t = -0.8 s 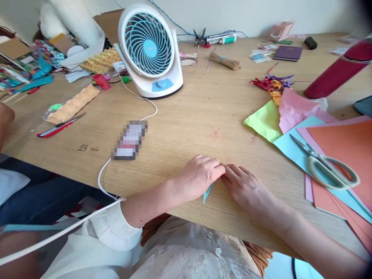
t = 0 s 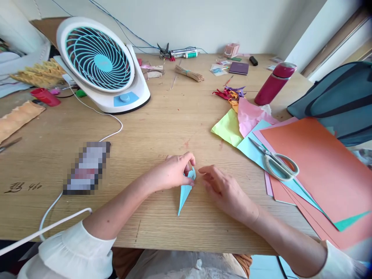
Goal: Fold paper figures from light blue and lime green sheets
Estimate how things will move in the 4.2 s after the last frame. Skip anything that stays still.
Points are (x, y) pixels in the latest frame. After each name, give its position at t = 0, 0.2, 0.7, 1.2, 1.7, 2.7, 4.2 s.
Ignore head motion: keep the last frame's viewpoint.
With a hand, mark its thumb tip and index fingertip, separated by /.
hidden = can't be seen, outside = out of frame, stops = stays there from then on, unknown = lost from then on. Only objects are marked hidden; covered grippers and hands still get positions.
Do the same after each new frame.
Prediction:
light blue folded paper figure: (187, 188) (198, 180) (205, 175) (200, 187) (198, 192) (201, 188) (206, 177)
left hand: (193, 183)/(194, 168) (203, 178)/(204, 162) (212, 168)/(207, 166) (211, 182)/(202, 178) (210, 189)/(205, 184) (215, 188)/(214, 179) (217, 168)/(216, 167)
right hand: (206, 182)/(198, 175) (206, 172)/(205, 173) (212, 164)/(212, 171) (217, 173)/(206, 174) (214, 180)/(206, 178) (220, 177)/(211, 177) (222, 166)/(221, 169)

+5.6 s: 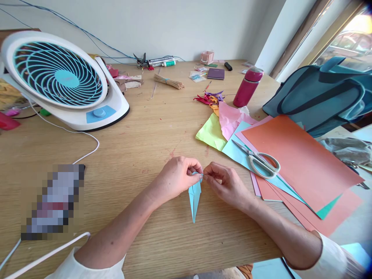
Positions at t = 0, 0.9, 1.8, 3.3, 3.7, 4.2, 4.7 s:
light blue folded paper figure: (195, 193) (188, 194) (194, 193) (209, 200) (204, 185) (206, 175) (207, 174)
left hand: (200, 176)/(201, 177) (201, 178)/(201, 183) (203, 179)/(202, 181) (208, 177)/(206, 182) (201, 167)/(200, 172) (203, 164)/(198, 155) (200, 161)/(199, 152)
right hand: (206, 177)/(207, 181) (206, 182)/(201, 184) (206, 174)/(211, 172) (210, 168)/(211, 166) (198, 179)/(203, 180) (205, 171)/(203, 166) (204, 171)/(203, 170)

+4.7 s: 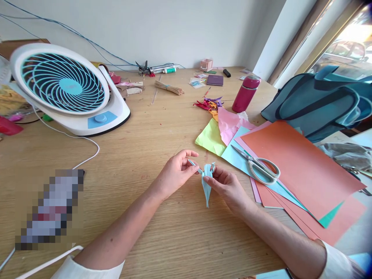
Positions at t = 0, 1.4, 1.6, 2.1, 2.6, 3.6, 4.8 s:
light blue folded paper figure: (206, 180) (212, 180) (212, 177) (212, 177) (212, 177) (214, 176) (210, 176)
left hand: (200, 166)/(199, 157) (200, 179)/(204, 181) (198, 178)/(203, 182) (198, 179)/(203, 181) (198, 177)/(202, 178) (203, 177)/(204, 180) (200, 170)/(198, 169)
right hand: (203, 177)/(203, 176) (203, 180)/(211, 185) (206, 175)/(206, 183) (207, 176)/(205, 181) (205, 179)/(206, 181) (205, 177)/(212, 184) (203, 179)/(207, 181)

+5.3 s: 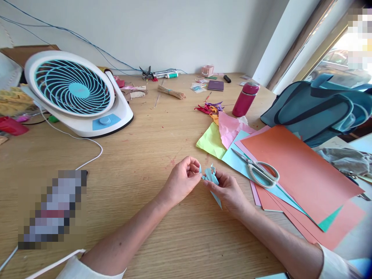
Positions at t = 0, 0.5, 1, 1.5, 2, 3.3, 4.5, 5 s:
light blue folded paper figure: (212, 179) (214, 180) (217, 179) (217, 180) (218, 178) (221, 176) (218, 177) (217, 178)
left hand: (203, 174)/(199, 170) (203, 175)/(202, 171) (201, 171)/(211, 170) (200, 174)/(210, 175) (201, 173)/(208, 176) (202, 174)/(208, 176) (206, 173)/(203, 176) (206, 175)/(205, 172)
right hand: (202, 184)/(207, 182) (204, 182)/(212, 185) (206, 179)/(214, 185) (207, 182)/(213, 189) (207, 180)/(216, 185) (209, 174)/(211, 178) (207, 178)/(213, 180) (205, 180)/(209, 179)

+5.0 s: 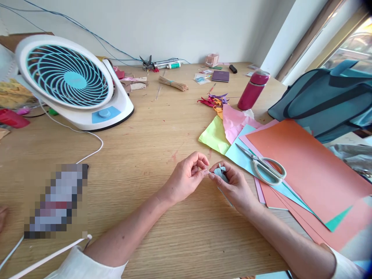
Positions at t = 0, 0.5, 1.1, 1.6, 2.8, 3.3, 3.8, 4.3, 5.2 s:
light blue folded paper figure: (220, 174) (219, 173) (218, 175) (218, 176) (214, 175) (212, 172) (211, 168) (210, 167) (207, 161)
left hand: (209, 171)/(207, 168) (209, 169)/(208, 166) (207, 173)/(208, 176) (210, 173)/(208, 176) (205, 169)/(202, 175) (200, 156)/(201, 159) (214, 173)/(204, 178) (211, 170)/(209, 170) (210, 170)/(212, 167)
right hand: (208, 176)/(212, 175) (209, 174)/(211, 172) (210, 175)/(213, 171) (210, 176)/(213, 169) (206, 176)/(209, 165) (209, 171)/(211, 166) (211, 169)/(213, 162) (213, 165)/(212, 170) (213, 166)/(217, 171)

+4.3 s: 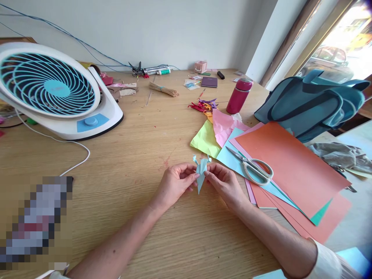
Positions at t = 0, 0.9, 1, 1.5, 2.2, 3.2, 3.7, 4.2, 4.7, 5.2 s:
light blue folded paper figure: (202, 172) (199, 167) (196, 167) (196, 169) (196, 174) (199, 173) stops
right hand: (204, 170)/(203, 175) (204, 171)/(209, 175) (202, 174)/(208, 177) (200, 178)/(206, 176) (208, 183)/(200, 184) (206, 173)/(209, 175) (204, 177)/(208, 170) (204, 175)/(206, 173) (203, 175)/(205, 177) (200, 176)/(203, 174)

